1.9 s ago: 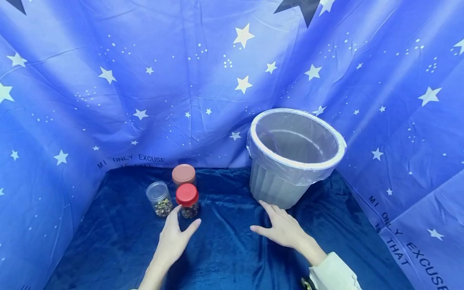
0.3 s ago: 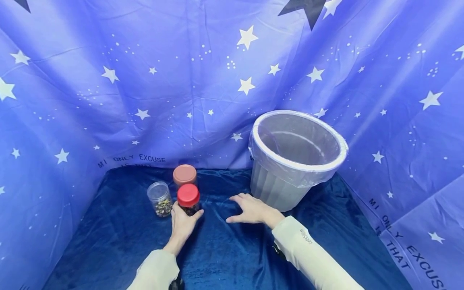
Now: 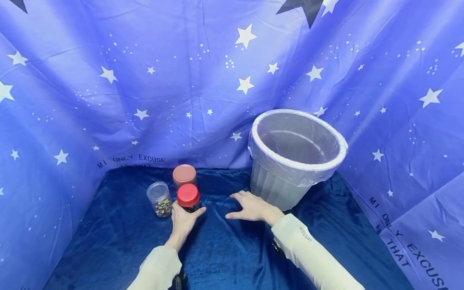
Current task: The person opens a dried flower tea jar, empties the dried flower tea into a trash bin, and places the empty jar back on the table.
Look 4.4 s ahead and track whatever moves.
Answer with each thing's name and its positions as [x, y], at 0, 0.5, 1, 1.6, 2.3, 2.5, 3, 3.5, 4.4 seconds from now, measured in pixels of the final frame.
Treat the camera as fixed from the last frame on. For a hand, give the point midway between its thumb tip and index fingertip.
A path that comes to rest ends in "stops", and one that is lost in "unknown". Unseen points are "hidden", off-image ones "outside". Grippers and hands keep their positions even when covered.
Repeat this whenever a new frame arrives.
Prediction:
clear plastic jar of dried flower tea: [189, 206] [195, 206] [200, 203] [214, 202] [223, 213] stops
red jar lid: [188, 194] [195, 194] [202, 192] [220, 194] [238, 206] [239, 208] [235, 208] [236, 207] [236, 203]
left hand: [197, 205] [201, 203] [208, 204] [218, 205] [231, 214] [232, 215] [227, 213] stops
right hand: [234, 207] [234, 201] [235, 196] [235, 188] [237, 201] [239, 202] [241, 203] [240, 202] [241, 199]

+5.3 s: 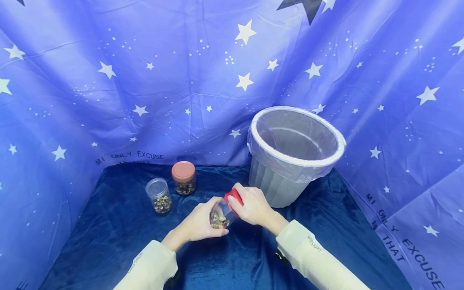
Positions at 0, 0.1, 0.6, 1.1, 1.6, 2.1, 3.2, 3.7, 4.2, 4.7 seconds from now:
left hand: [232, 217] [232, 216] [228, 206] [229, 208] [229, 209] [228, 210] [230, 213] stops
right hand: [238, 198] [236, 198] [233, 192] [234, 192] [233, 192] [231, 195] [227, 201] [230, 198] [240, 190] [238, 194]

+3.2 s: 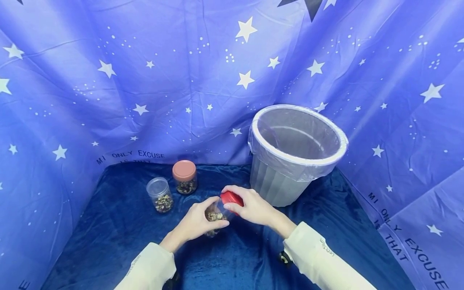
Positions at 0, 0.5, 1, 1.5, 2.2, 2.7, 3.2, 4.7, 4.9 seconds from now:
red jar lid: [232, 200] [235, 200] [240, 201] [241, 205] [234, 204] stops
right hand: [228, 200] [231, 198] [241, 189] [239, 194] [236, 196] [233, 200] [230, 204] [240, 193] [238, 195]

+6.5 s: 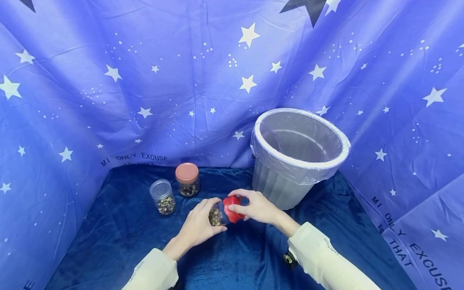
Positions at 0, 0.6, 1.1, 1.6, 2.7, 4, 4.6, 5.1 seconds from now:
red jar lid: [233, 209] [234, 209] [234, 209] [237, 205] [246, 198] [267, 208] [269, 215] [265, 222]
right hand: [234, 203] [235, 207] [237, 211] [239, 207] [247, 200] [268, 209] [271, 217] [268, 224]

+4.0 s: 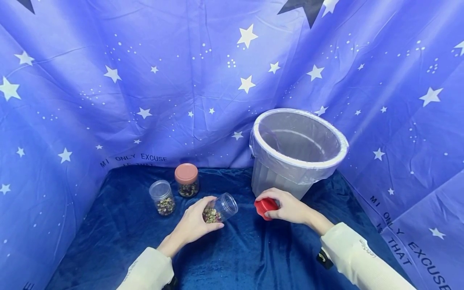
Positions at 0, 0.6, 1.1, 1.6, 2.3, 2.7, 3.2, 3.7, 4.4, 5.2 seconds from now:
clear plastic jar of dried flower tea: [220, 209] [219, 209] [219, 208] [218, 209] [220, 208] [220, 208] [220, 208] [221, 208] [219, 203] [216, 197]
red jar lid: [266, 208] [268, 215] [264, 222] [262, 224] [261, 221] [260, 222] [260, 221] stops
right hand: [267, 209] [270, 216] [267, 224] [266, 226] [263, 226] [262, 226] [262, 226] [262, 226] [264, 220] [275, 217]

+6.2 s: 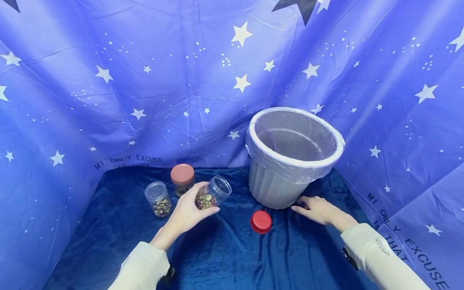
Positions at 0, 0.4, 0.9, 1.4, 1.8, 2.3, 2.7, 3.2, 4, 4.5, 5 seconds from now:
clear plastic jar of dried flower tea: [213, 193] [213, 192] [213, 188] [212, 183] [210, 180] [210, 177] [209, 169] [209, 152] [218, 131] [229, 127] [243, 124]
left hand: [220, 196] [220, 195] [220, 190] [218, 185] [216, 182] [216, 178] [215, 172] [216, 153] [223, 131] [232, 129] [245, 124]
right hand: [302, 207] [317, 193] [331, 176] [342, 162] [353, 148] [353, 132] [345, 140] [344, 146] stops

